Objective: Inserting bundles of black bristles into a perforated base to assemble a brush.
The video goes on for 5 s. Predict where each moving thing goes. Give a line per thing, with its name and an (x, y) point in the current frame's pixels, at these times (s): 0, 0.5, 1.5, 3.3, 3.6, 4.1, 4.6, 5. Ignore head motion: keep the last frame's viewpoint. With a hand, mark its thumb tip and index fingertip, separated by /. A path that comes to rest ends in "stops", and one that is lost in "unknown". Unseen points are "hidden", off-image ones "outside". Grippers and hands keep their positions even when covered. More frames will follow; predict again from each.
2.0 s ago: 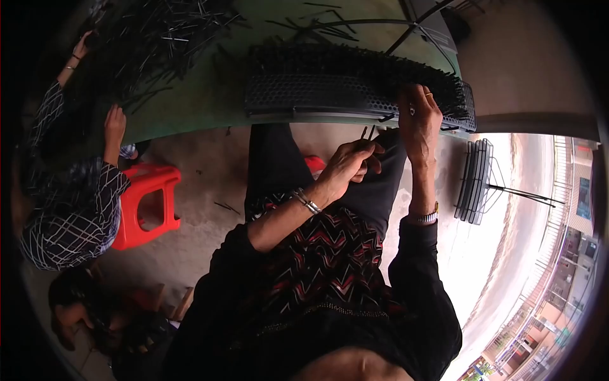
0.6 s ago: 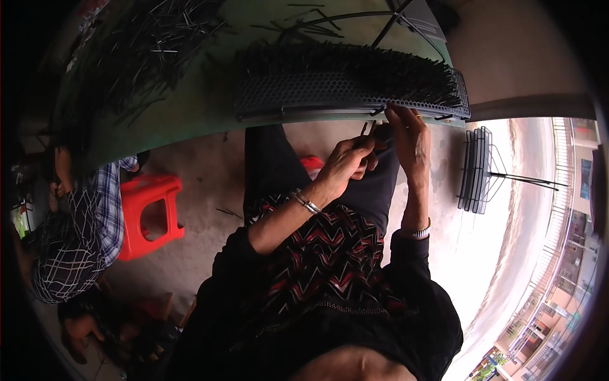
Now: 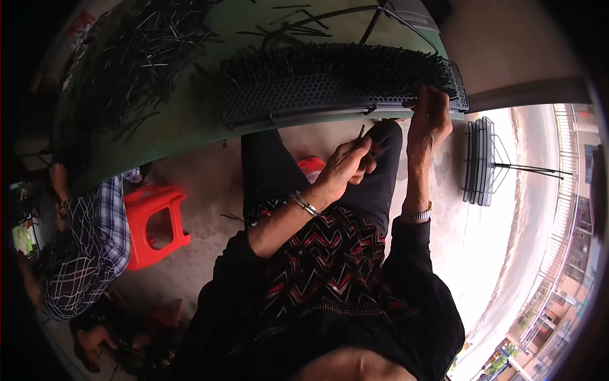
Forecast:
perforated brush base with wire frame: (344, 85) (344, 85) (344, 85) (347, 84) (353, 82) (320, 78) stops
few black bristles: (362, 133) (366, 138) (372, 146) hidden hidden hidden hidden hidden
left hand: (368, 137)/(378, 153) (374, 142)/(383, 158) (382, 144)/(385, 158) (225, 105)/(218, 98) (252, 98)/(247, 90) (196, 101)/(194, 99) (166, 75)/(173, 76) (171, 65)/(175, 65)
right hand: (422, 90)/(422, 90) (407, 91)/(409, 95) (385, 130)/(384, 123) (354, 101)/(333, 111) (373, 104)/(358, 105) (225, 31)/(231, 47) (176, 33)/(192, 27) (178, 47)/(188, 44)

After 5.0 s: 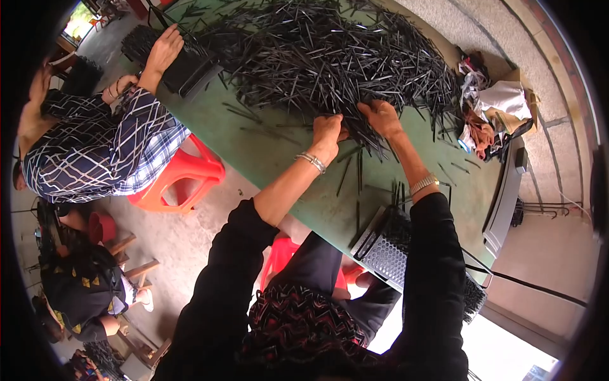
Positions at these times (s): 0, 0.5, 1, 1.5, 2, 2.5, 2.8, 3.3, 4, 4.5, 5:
thick bundle of black bristles: (356, 126) (378, 168) (372, 146) (381, 146) (388, 130) (386, 130) (365, 126) (375, 146) (361, 138) (363, 143) (335, 133)
left hand: (339, 113)/(342, 117) (361, 162)/(364, 166) (382, 134)/(380, 148) (387, 118)/(387, 120) (375, 89)/(381, 102) (376, 91)/(379, 100) (352, 85)/(362, 103) (385, 128)/(385, 128) (363, 149)/(355, 139) (377, 157)/(363, 131) (349, 142)/(343, 136)
right hand: (358, 105)/(363, 107) (385, 156)/(393, 158) (373, 145)/(380, 144) (382, 152)/(385, 133) (394, 147)/(395, 135) (403, 146)/(397, 150) (437, 143)/(432, 148) (380, 146)/(387, 134) (338, 134)/(360, 121) (358, 128)/(365, 113) (353, 208)/(364, 164)

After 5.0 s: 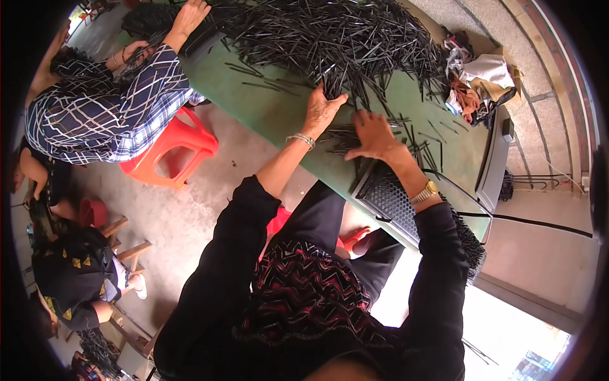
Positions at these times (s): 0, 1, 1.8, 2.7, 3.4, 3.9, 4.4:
thick bundle of black bristles: (332, 86) (338, 116) (346, 100) (357, 96) (334, 108) (324, 95) (333, 117)
left hand: (345, 94)/(339, 89) (339, 98)/(346, 100) (358, 90)/(357, 90) (363, 107)/(353, 96) (346, 98)/(347, 98) (337, 102)/(329, 97) (335, 97)/(339, 99)
right hand: (350, 159)/(358, 118) (360, 126)/(364, 119) (370, 88)/(370, 84) (372, 73)/(363, 72) (358, 89)/(356, 99) (348, 152)/(351, 146) (349, 102)/(350, 106)

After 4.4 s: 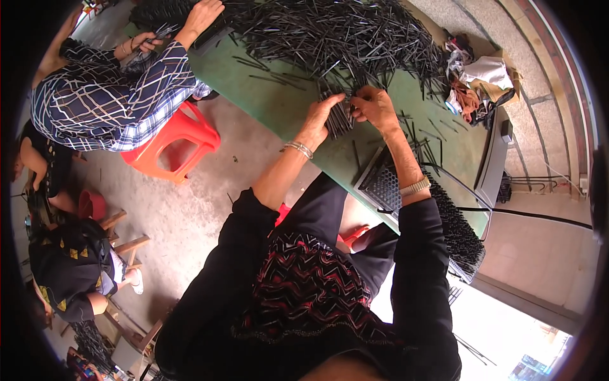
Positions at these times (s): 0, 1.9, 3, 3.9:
thick bundle of black bristles: (337, 112) (361, 202) (372, 217) (367, 212)
left hand: (340, 93)/(343, 95) (375, 202)/(378, 204) (387, 219)/(388, 222) (381, 212)/(380, 213)
right hand: (352, 98)/(353, 102) (411, 167)/(416, 167) (398, 205)/(394, 204) (417, 169)/(416, 166)

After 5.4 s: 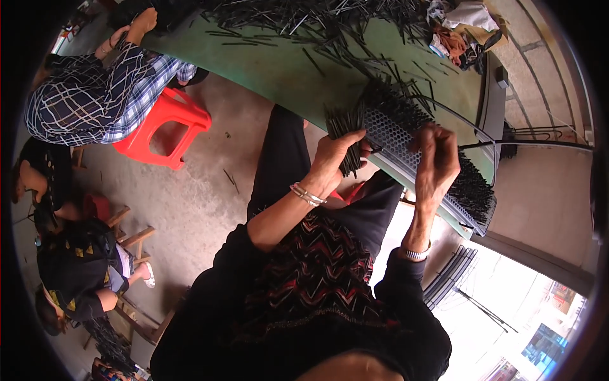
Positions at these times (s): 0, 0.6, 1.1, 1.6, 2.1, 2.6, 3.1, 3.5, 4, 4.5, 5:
thick bundle of black bristles: (346, 139) (355, 153) (357, 155) (356, 150) (357, 152) stops
left hand: (362, 131)/(361, 135) (373, 152)/(374, 155) (376, 153)/(376, 157) (372, 148)/(376, 149) (373, 148)/(374, 151) (372, 148)/(375, 152) (374, 150)/(377, 153) (377, 145)/(377, 150) (369, 142)/(372, 149) (373, 146)/(373, 153) (374, 147)/(374, 153)
right hand: (426, 131)/(424, 129) (403, 104)/(403, 102) (389, 127)/(386, 120) (404, 128)/(399, 129) (413, 106)/(414, 104) (402, 106)/(404, 101) (391, 132)/(389, 124) (397, 139)/(396, 138) (427, 113)/(426, 114) (424, 111)/(424, 107) (406, 119)/(406, 108)

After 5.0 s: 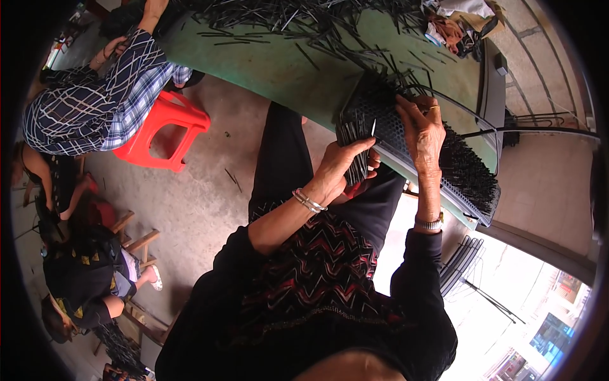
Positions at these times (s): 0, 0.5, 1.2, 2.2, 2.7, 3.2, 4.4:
thick bundle of black bristles: (356, 148) (361, 151) (365, 150) (366, 152) (370, 156) stops
left hand: (372, 138)/(372, 145) (380, 144)/(380, 148) (381, 148)/(382, 152) (382, 150)/(383, 154) (390, 154)/(389, 158) (390, 152)/(389, 156) (389, 150)/(389, 161)
right hand: (403, 109)/(403, 97) (397, 137)/(395, 133) (403, 112)/(409, 111) (411, 118)/(412, 110) (399, 142)/(399, 140) (433, 118)/(434, 117) (416, 126)/(423, 113)

